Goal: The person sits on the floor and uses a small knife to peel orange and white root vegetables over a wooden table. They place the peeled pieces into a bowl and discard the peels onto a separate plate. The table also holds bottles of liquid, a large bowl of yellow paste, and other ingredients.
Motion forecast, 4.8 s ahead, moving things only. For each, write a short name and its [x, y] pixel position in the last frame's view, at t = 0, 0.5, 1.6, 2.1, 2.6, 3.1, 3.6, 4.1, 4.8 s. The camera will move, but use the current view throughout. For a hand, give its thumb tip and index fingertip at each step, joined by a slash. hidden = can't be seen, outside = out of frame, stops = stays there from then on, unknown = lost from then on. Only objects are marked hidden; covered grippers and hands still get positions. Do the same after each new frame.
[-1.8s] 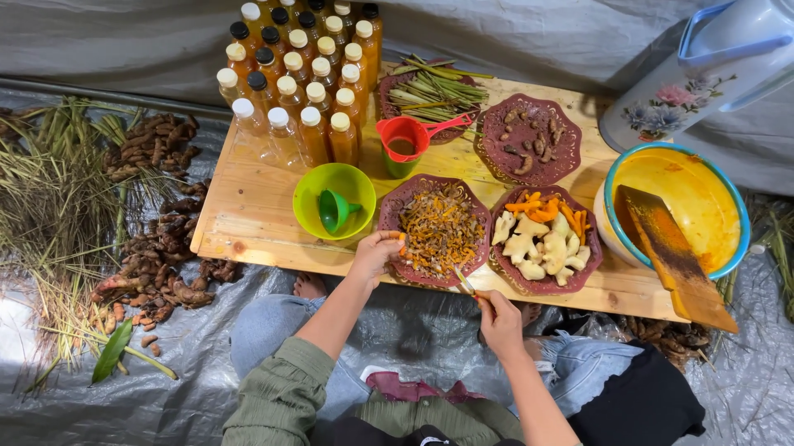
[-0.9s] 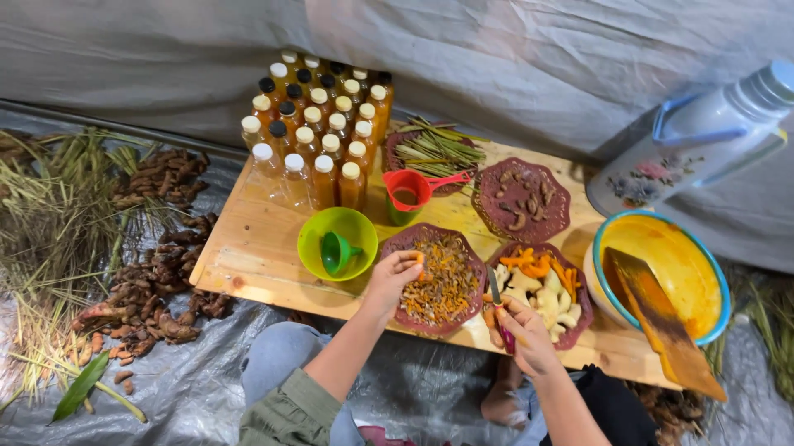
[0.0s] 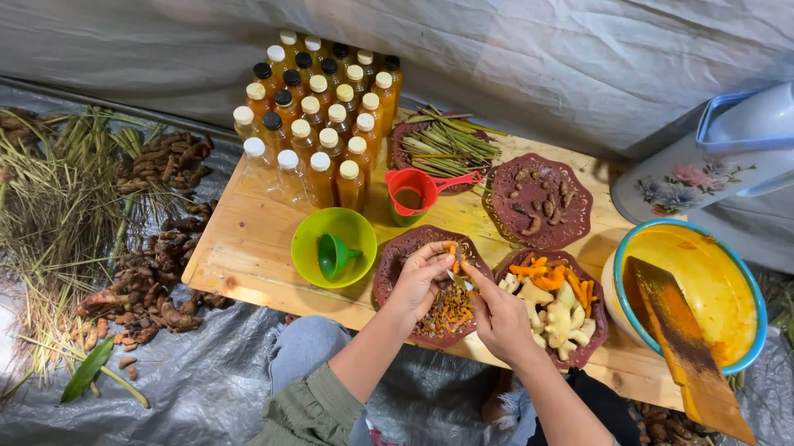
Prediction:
peeled orange turmeric piece: [454, 258] [455, 260] [458, 256] [459, 262] [462, 268] [460, 267] [463, 276] [463, 282] [455, 281]
left hand: [452, 257]/[451, 245] [452, 260]/[451, 247] [455, 261]/[454, 244] [457, 266]/[455, 248] [463, 271]/[462, 253] [460, 272]/[460, 253] [462, 276]/[464, 257] [459, 281]/[461, 265] [451, 279]/[458, 266]

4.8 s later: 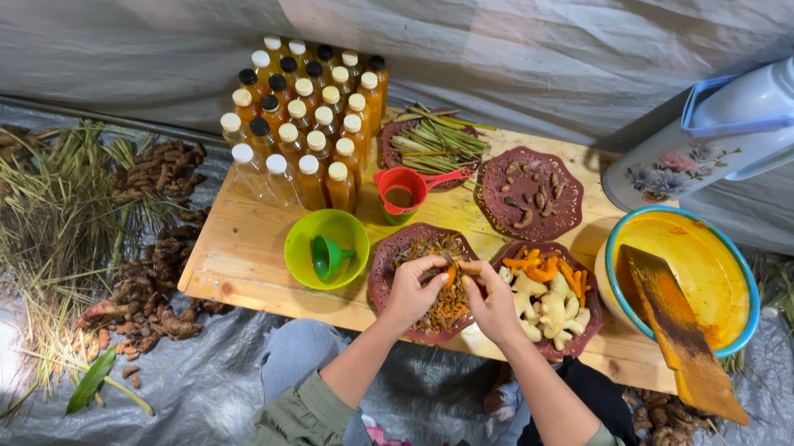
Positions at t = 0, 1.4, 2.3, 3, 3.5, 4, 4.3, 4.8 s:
peeled orange turmeric piece: [449, 275] [435, 256] [447, 271] [444, 261] [449, 276] [443, 260] [444, 262] [448, 274]
left hand: [445, 273]/[451, 260] [429, 260]/[432, 244] [444, 274]/[446, 255] [444, 268]/[444, 245] [447, 279]/[448, 259] [443, 267]/[443, 245] [445, 270]/[445, 247] [449, 278]/[451, 255]

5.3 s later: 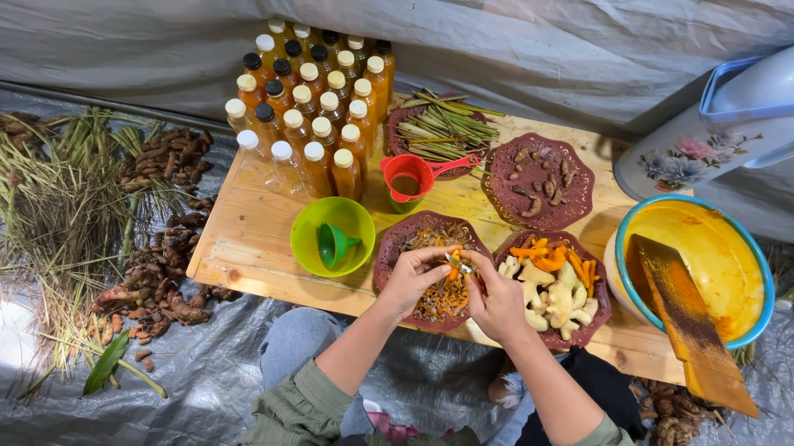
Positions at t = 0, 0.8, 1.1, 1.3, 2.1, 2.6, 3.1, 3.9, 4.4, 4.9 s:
peeled orange turmeric piece: [454, 265] [444, 250] [444, 250] [443, 250] [451, 267] [448, 260] [454, 274] [445, 260] [439, 251] [439, 248]
left hand: [453, 269]/[457, 246] [438, 254]/[442, 236] [440, 256]/[442, 236] [439, 256]/[441, 236] [450, 271]/[452, 251] [445, 267]/[449, 246] [450, 279]/[454, 260] [443, 265]/[445, 244] [435, 251]/[436, 236] [436, 253]/[436, 240]

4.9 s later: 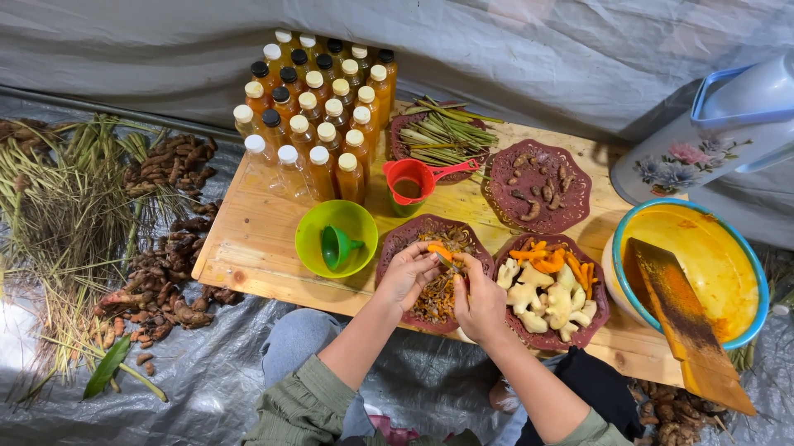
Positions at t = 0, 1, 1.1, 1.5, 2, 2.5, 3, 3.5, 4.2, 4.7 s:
small knife: [459, 268] [472, 268] [469, 270] [457, 272] [451, 294] hidden hidden hidden hidden hidden
peeled orange turmeric piece: [439, 251] [428, 250] [424, 251] [412, 253] [427, 279] [538, 291] [596, 283] hidden hidden hidden
left hand: [437, 256]/[437, 244] [424, 253]/[424, 244] [421, 254]/[421, 244] [409, 257]/[410, 246] [428, 286]/[425, 258] [455, 299]/[452, 268] [458, 282]/[460, 259] [456, 268]/[459, 260] [467, 254]/[470, 249] [469, 258]/[472, 244]
right hand: [459, 278]/[457, 256] [469, 274]/[473, 260] [468, 273]/[468, 264] [461, 279]/[453, 259] [430, 306]/[438, 281] [534, 303]/[542, 297] [587, 287]/[606, 279] [559, 248]/[563, 240] [548, 200]/[559, 207] [530, 168]/[545, 171]

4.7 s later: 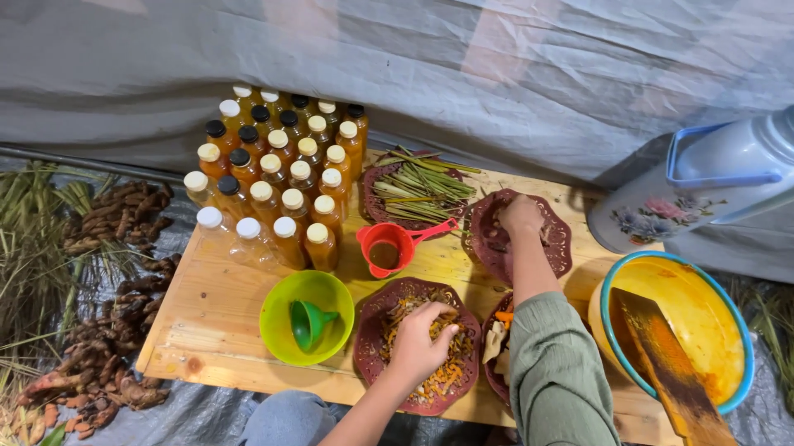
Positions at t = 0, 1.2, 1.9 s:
small knife: hidden [499, 352] [472, 340]
unpeeled brown turmeric piece: hidden [464, 327] [452, 313]
right hand: [504, 214]/[518, 217] [473, 347]/[483, 323] [482, 353]/[470, 325]

